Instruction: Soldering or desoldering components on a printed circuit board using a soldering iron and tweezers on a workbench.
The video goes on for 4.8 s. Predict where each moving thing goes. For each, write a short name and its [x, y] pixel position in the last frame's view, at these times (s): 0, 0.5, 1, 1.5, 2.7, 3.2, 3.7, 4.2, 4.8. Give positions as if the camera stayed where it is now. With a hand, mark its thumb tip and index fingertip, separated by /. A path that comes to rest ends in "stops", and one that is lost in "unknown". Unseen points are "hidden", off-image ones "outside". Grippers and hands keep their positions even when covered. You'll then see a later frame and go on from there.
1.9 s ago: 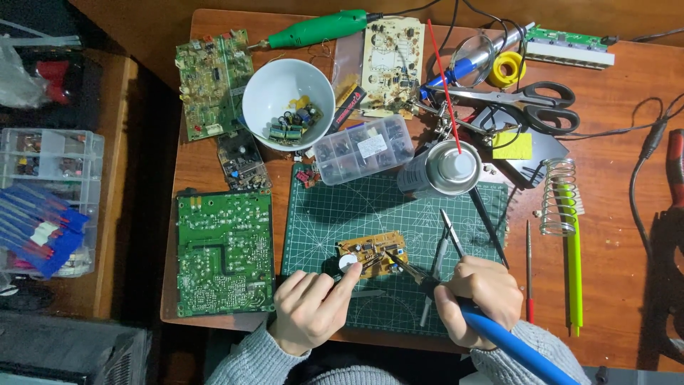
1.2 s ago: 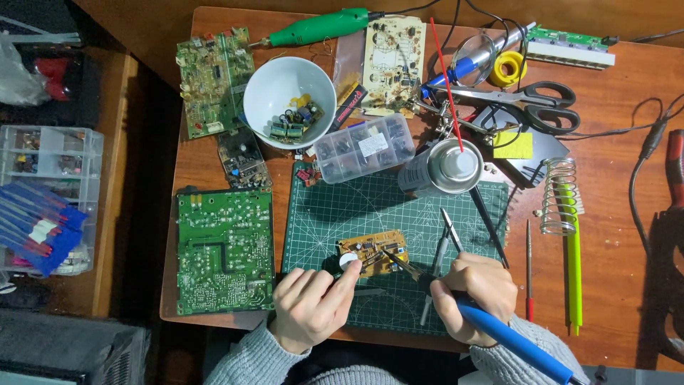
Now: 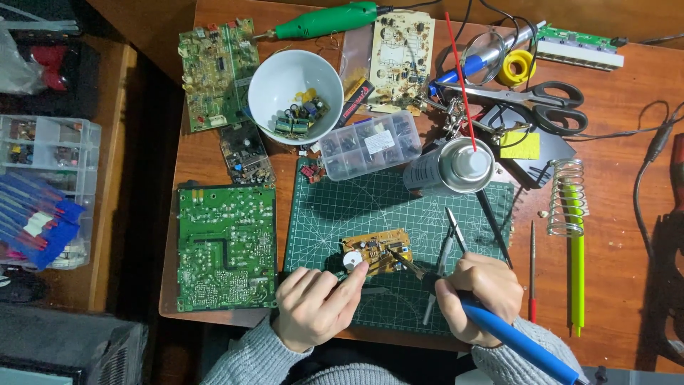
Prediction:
blue-handled soldering iron: [481, 317] [481, 318] [480, 318] [477, 314] [482, 320] [482, 321] [482, 318] [479, 328] [506, 344]
black curved tweezers: [369, 266] [369, 266] [368, 265] [365, 262] [366, 267] [367, 266] [368, 267] [364, 275] [361, 278]
left hand: [360, 274]/[366, 265] [361, 274]/[367, 264] [358, 270]/[364, 262] [355, 270]/[362, 261] [360, 277]/[364, 267] [362, 276]/[364, 266] [365, 276]/[367, 265] [361, 275]/[357, 268] [357, 280]/[351, 276]
right hand: [441, 279]/[458, 302] [439, 280]/[456, 302] [439, 281]/[450, 300] [435, 278]/[450, 297] [442, 282]/[451, 301] [442, 284]/[452, 301] [442, 283]/[452, 300] [449, 297]/[455, 309] [501, 329]/[494, 326]

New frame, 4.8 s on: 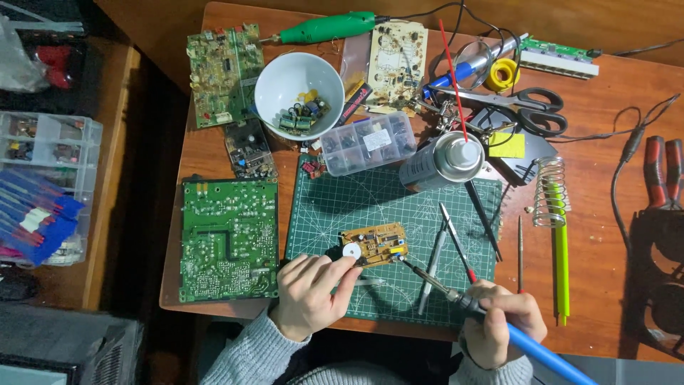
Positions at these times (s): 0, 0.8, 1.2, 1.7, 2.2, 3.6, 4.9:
black curved tweezers: [362, 265] [360, 275] [360, 274] [360, 269] [360, 273] [360, 279] [360, 280]
left hand: [358, 267]/[352, 264] [362, 279]/[356, 276] [361, 278]/[356, 274] [358, 276]/[356, 271] [362, 277]/[358, 271] [361, 284]/[354, 282] [361, 284]/[353, 286]
right hand: [494, 310]/[487, 310] [491, 298]/[483, 303] [482, 303]/[478, 307] [469, 300]/[468, 300] [469, 300]/[465, 299] [467, 300]/[464, 303] [481, 298]/[479, 304]

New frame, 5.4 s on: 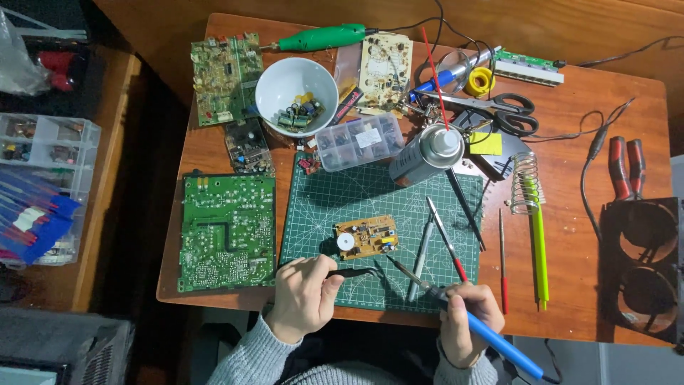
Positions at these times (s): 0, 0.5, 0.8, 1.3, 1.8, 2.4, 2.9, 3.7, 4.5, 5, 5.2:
blue-handled soldering iron: [468, 318] [462, 317] [462, 317] [461, 316] [460, 315] [453, 313] [456, 315] [460, 315] [458, 314] [454, 314] [452, 313]
black curved tweezers: [347, 273] [348, 272] [353, 271] [351, 257] stops
left hand: [337, 278]/[336, 275] [341, 275]/[332, 286] [349, 275]/[335, 280] [344, 267]/[340, 260] [347, 265]/[344, 256] stops
right hand: [456, 295]/[450, 298] [448, 293]/[445, 300] [447, 292]/[445, 301] [447, 291]/[443, 300] [446, 291]/[443, 300] [436, 290]/[436, 299] [440, 292]/[440, 301] [445, 291]/[442, 298] [443, 291]/[441, 299] [437, 290]/[437, 297] [434, 291]/[435, 297]

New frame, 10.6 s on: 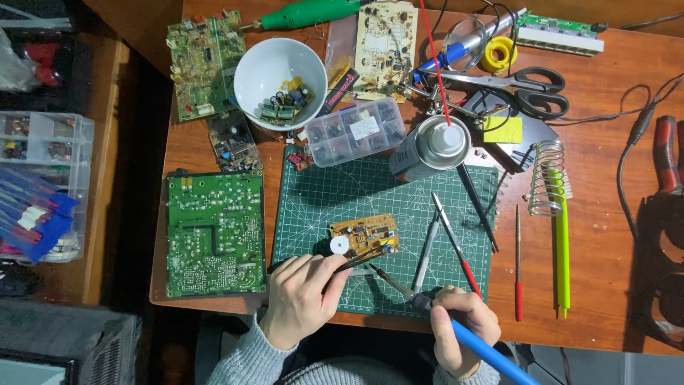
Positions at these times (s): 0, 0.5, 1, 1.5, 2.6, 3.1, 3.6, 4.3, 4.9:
blue-handled soldering iron: [457, 330] [453, 331] [456, 327] [465, 328] [469, 310] [455, 311] stops
black curved tweezers: [353, 262] [353, 262] [349, 263] [349, 271] [342, 268] [348, 280] [349, 282] [348, 287] [350, 302]
left hand: [350, 269]/[344, 263] [351, 267]/[344, 263] [346, 270]/[331, 282] [349, 274]/[330, 288] [358, 247]/[336, 248] [360, 251]/[333, 261] [361, 252]/[334, 260] [362, 255]/[332, 267] [365, 260]/[335, 274]
right hand: [437, 307]/[436, 310] [437, 311]/[437, 311] [445, 311]/[443, 311] [459, 312]/[454, 308] [449, 280]/[455, 296] [435, 283]/[440, 297] stops

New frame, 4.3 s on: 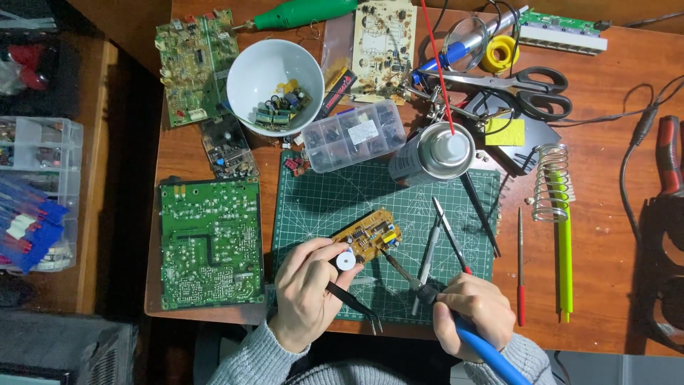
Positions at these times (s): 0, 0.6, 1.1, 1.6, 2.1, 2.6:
black curved tweezers: [347, 298] [350, 314] [351, 315] stops

